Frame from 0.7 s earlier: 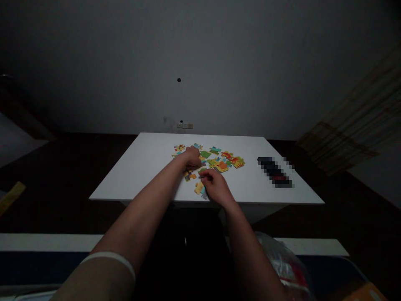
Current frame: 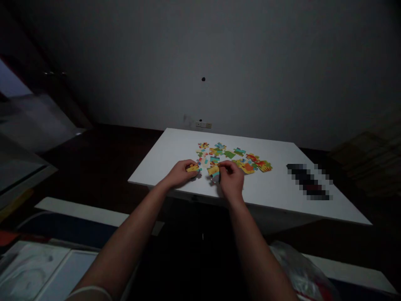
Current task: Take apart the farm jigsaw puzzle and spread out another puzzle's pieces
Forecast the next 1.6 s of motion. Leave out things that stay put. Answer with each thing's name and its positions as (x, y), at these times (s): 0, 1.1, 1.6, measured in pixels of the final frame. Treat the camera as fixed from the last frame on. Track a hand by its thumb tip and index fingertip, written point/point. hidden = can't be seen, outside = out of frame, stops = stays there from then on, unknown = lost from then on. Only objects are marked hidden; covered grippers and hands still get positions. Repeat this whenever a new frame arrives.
yellow and blue jigsaw piece: (193, 168) (184, 171) (181, 174)
yellow and green jigsaw piece: (214, 170) (193, 170) (191, 170)
left hand: (198, 172)/(198, 168) (187, 173)/(188, 169) (185, 176)/(186, 170)
right hand: (223, 167)/(220, 165) (190, 190)/(185, 178) (189, 189)/(185, 177)

